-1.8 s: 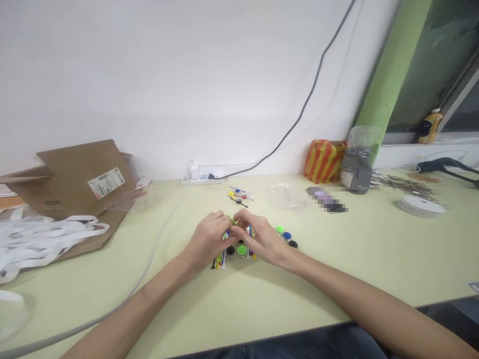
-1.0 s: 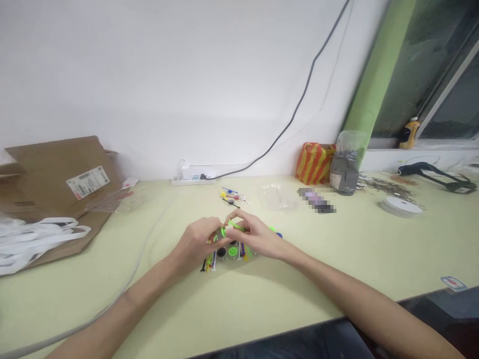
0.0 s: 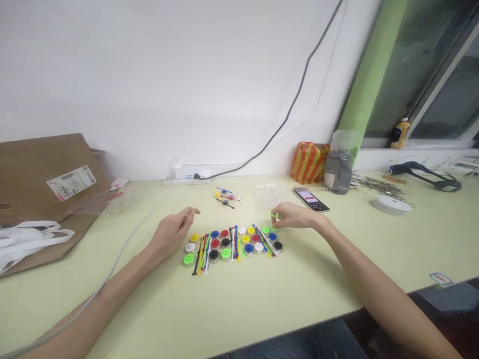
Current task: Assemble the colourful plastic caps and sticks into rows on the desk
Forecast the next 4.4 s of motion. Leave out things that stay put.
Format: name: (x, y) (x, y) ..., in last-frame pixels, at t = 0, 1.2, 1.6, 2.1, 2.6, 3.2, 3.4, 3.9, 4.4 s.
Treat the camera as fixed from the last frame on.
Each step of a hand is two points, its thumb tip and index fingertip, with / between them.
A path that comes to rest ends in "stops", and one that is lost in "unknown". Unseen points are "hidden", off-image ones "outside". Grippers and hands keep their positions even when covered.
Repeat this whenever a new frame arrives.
green plastic cap: (274, 217) (276, 228) stops
green plastic stick: (278, 214) (283, 230) stops
white plastic cap: hidden (237, 197) (237, 197) (238, 198) (237, 203) (228, 221) (229, 226) (235, 230) (232, 230)
white plastic stick: hidden (242, 201) (242, 201) (240, 201) (239, 205) (225, 212) (230, 222) (237, 217) (234, 220)
left hand: (194, 213)/(199, 215) (196, 214)/(200, 215) (196, 216)/(200, 217) (198, 218)/(203, 221) (225, 225)/(224, 213) (230, 229)/(232, 220) (233, 232)/(230, 232) stops
right hand: (276, 228)/(276, 228) (284, 226)/(281, 225) (273, 211)/(269, 210) (239, 199)/(241, 198) (237, 203)/(242, 204) (229, 228)/(234, 234) (230, 223)/(233, 222) (234, 223)/(240, 219) (232, 222)/(237, 225)

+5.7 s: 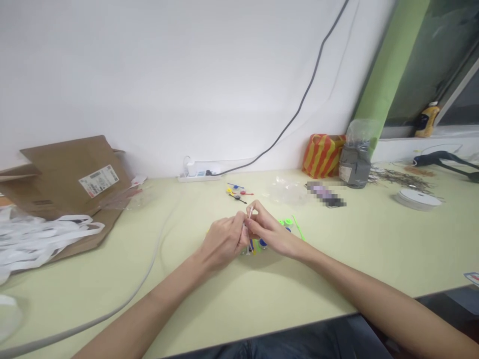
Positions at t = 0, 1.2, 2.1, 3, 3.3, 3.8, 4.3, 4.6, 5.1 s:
white plastic cap: (246, 223) (247, 220) (296, 223) (294, 228) stops
white plastic stick: (250, 213) (256, 216) (299, 221) (309, 226) (304, 234) stops
black plastic cap: (237, 197) (237, 197) (237, 197) (237, 197) (237, 197) (237, 197) (242, 192) (251, 202) (245, 214)
black plastic stick: (242, 200) (242, 200) (242, 200) (242, 200) (242, 200) (242, 200) (244, 194) (251, 201) (241, 208)
left hand: (244, 226)/(245, 230) (247, 227)/(243, 217) (234, 215)/(236, 198) (233, 215)/(237, 199) (234, 218)/(238, 201) (229, 215)/(233, 199) (230, 215)/(234, 209) (240, 216)/(236, 209) (242, 219)/(243, 218)
right hand: (246, 218)/(251, 222) (247, 217)/(249, 221) (298, 226)/(297, 227) (308, 219)/(304, 217) (300, 223)/(302, 227) (246, 199)/(242, 192) (242, 192)/(242, 191) (252, 195)/(254, 197) (243, 216)/(246, 215)

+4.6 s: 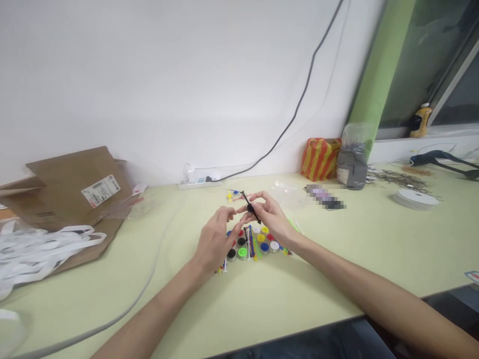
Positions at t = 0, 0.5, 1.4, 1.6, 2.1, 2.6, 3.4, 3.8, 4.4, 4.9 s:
black plastic cap: (250, 207) (245, 220) (241, 224) (247, 231) (246, 226) (233, 227) (239, 223) (301, 220) (301, 233) (301, 239)
black plastic stick: (251, 206) (241, 214) (243, 216) (251, 218) (248, 216) (256, 224) (257, 218) (306, 216) (304, 228) (304, 223)
left hand: (240, 221)/(236, 215) (242, 225)/(243, 224) (243, 227)/(243, 229) (250, 234)/(246, 236) (249, 235)/(245, 228) (235, 226)/(237, 230) (244, 228)/(243, 208) (239, 227)/(243, 201) (241, 227)/(246, 203) (239, 226)/(240, 198)
right hand: (251, 201)/(253, 202) (243, 222)/(246, 221) (243, 224)/(248, 228) (247, 226)/(250, 228) (247, 225)/(250, 224) (251, 214)/(258, 225) (241, 226)/(248, 229) (308, 227)/(305, 227) (309, 236)/(303, 237) (302, 231)/(299, 227)

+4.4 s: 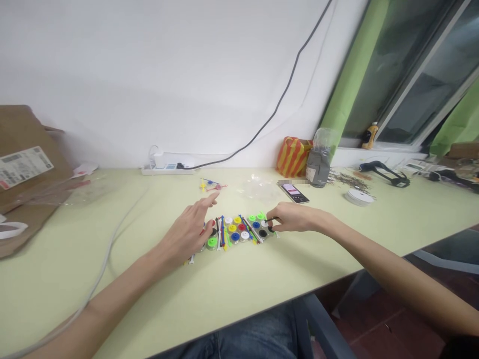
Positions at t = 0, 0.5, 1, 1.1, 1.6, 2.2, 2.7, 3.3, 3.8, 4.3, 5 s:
red plastic cap: (218, 186) (218, 186) (218, 186) (218, 186) (216, 188) (215, 190) (222, 207) (220, 216) (223, 219) (220, 222) (211, 221)
red plastic stick: (222, 185) (222, 185) (222, 185) (222, 185) (222, 185) (218, 189) (218, 201) (219, 209) (226, 207) (221, 213) (230, 217)
left hand: (212, 219)/(219, 194) (210, 218)/(213, 189) (209, 218)/(214, 190) (209, 219)/(214, 190) (211, 222)/(220, 193) (204, 219)/(212, 192) (217, 219)/(213, 207) (218, 223)/(219, 215) (223, 227)/(222, 212) (220, 223)/(217, 217) (207, 217)/(210, 222)
right hand: (277, 228)/(272, 229) (271, 223)/(269, 220) (273, 214)/(269, 211) (274, 216)/(269, 213) (264, 206)/(265, 210) (221, 190)/(220, 189) (226, 207)/(226, 201) (222, 213)/(222, 216) (219, 216)/(222, 212) (219, 220)/(222, 216) (227, 221)/(231, 221)

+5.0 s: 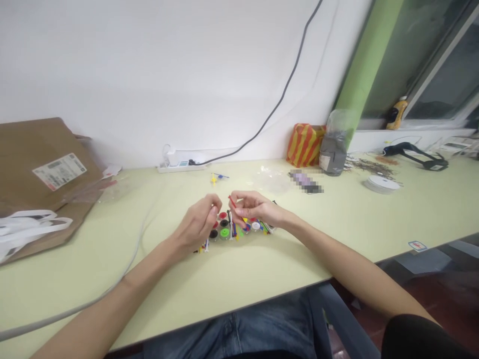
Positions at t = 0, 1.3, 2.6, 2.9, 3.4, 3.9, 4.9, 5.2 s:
red plastic cap: (218, 211) (223, 206) (287, 200) (283, 201) hidden hidden (282, 203) (282, 203)
red plastic stick: (235, 206) (284, 211) stops
blue plastic cap: (221, 177) (221, 177) (221, 177) (221, 177) (221, 177) (217, 177) (223, 207) (220, 212)
blue plastic stick: (225, 177) (225, 177) (225, 177) (225, 177) (225, 177) (214, 176) (227, 198) (229, 198)
left hand: (216, 208)/(220, 213) (227, 214)/(225, 208) (222, 212)/(237, 199) (223, 212)/(237, 202) (209, 207)/(222, 203) (206, 209)/(215, 214) (226, 212)/(223, 211) (224, 212)/(223, 215)
right hand: (235, 211)/(239, 212) (251, 191)/(258, 201) (290, 203)/(288, 204) (286, 201)/(284, 204) (253, 188)/(248, 184) (215, 181)/(217, 175) (224, 204)/(229, 208) (228, 204)/(231, 206)

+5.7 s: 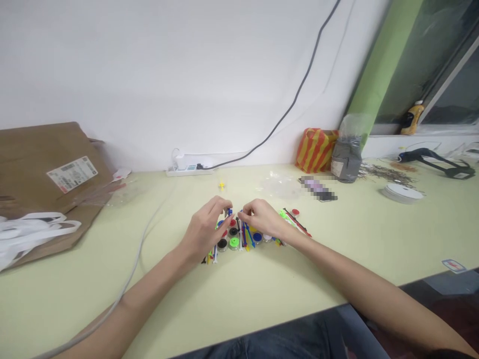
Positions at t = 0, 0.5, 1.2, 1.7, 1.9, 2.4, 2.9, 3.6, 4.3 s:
blue plastic cap: (229, 212) (234, 212) (242, 216) (240, 216) (266, 199) (313, 217) (306, 214) hidden hidden
blue plastic stick: (248, 231) (285, 211) (291, 216) (295, 220) (297, 221) (297, 221) (297, 221) hidden hidden
yellow cap with stick: (222, 185) (222, 185) (222, 185) (222, 185) (222, 185) (222, 185) (222, 185) (220, 186) (240, 197)
left hand: (230, 215)/(232, 212) (233, 216)/(231, 213) (242, 225)/(231, 221) (243, 227)/(230, 227) (238, 224)/(249, 218) (230, 220)/(241, 222) (229, 220)/(241, 223) (228, 225)/(235, 233) (233, 212)/(234, 199)
right hand: (241, 216)/(252, 224) (273, 196)/(282, 204) (244, 216)/(242, 218) (239, 219)/(238, 218) (266, 202)/(263, 202) (311, 221)/(313, 220) (305, 219)/(308, 215) (222, 181)/(226, 183) (239, 203)/(241, 198)

